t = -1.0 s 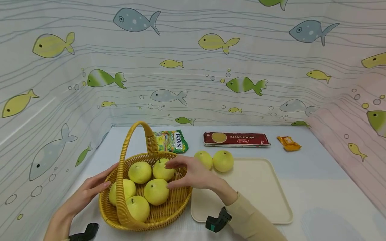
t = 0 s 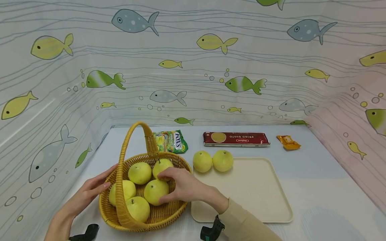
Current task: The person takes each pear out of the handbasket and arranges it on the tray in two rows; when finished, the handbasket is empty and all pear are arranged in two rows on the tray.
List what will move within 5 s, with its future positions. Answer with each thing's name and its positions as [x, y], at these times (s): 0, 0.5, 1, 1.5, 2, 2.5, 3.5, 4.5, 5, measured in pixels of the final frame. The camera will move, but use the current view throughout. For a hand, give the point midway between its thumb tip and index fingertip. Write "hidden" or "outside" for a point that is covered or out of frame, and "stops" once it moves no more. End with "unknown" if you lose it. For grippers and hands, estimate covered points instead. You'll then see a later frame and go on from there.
yellow-green pear: [156, 192] [158, 194] [158, 195] [159, 196] [159, 197] [159, 197] [160, 195] [159, 190] [166, 181]
right hand: [154, 190] [154, 194] [154, 194] [154, 196] [153, 198] [153, 200] [154, 198] [154, 191] [161, 180]

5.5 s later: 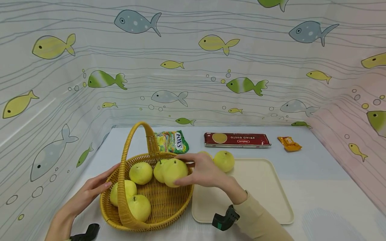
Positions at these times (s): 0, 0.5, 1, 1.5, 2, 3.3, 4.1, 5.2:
yellow-green pear: [175, 173] [182, 165] [193, 157] [204, 150] [215, 145] [236, 140] [250, 149] [246, 162]
right hand: [170, 172] [179, 164] [189, 156] [201, 149] [213, 144] [235, 138] [250, 147] [243, 159]

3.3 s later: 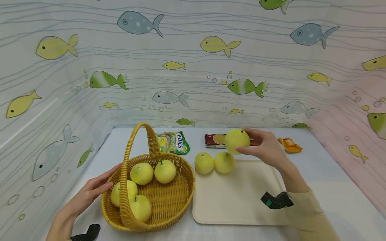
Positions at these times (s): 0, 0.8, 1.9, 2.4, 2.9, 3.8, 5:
yellow-green pear: [237, 141] [251, 151] [246, 163] stops
right hand: [236, 139] [251, 148] [244, 160] stops

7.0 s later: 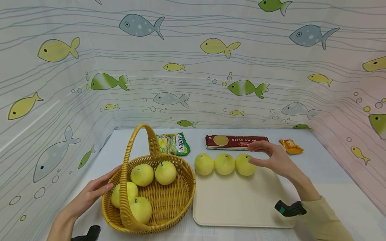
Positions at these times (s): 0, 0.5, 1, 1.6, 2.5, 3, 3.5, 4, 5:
yellow-green pear with long stem: [166, 173] [166, 173] [166, 173] [166, 173] [166, 173] [166, 173] [165, 173] [165, 180] [165, 182]
right hand: [247, 155] [230, 158] [203, 159] [179, 161] [163, 168] [159, 171] [160, 171] [159, 176] [157, 180]

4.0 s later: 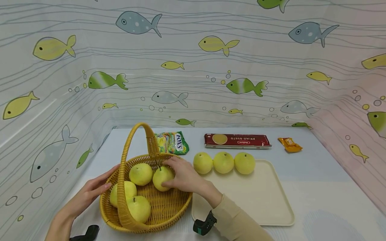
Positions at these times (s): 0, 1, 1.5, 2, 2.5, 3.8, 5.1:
yellow-green pear with long stem: [163, 179] [163, 181] [163, 181] [163, 182] [163, 182] [165, 176] [176, 163]
right hand: [158, 175] [156, 180] [156, 180] [156, 181] [156, 182] [159, 175] [171, 161]

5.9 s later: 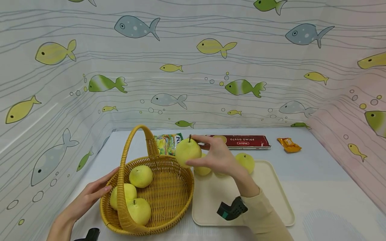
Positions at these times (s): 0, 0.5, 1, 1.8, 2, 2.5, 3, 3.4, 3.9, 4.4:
yellow-green pear with long stem: [188, 153] [195, 147] [207, 139] [230, 140] [240, 143] [257, 147] [267, 148] [268, 151] [268, 156] [267, 161]
right hand: [184, 151] [191, 145] [205, 137] [229, 138] [239, 141] [257, 145] [268, 145] [267, 148] [266, 153] [265, 158]

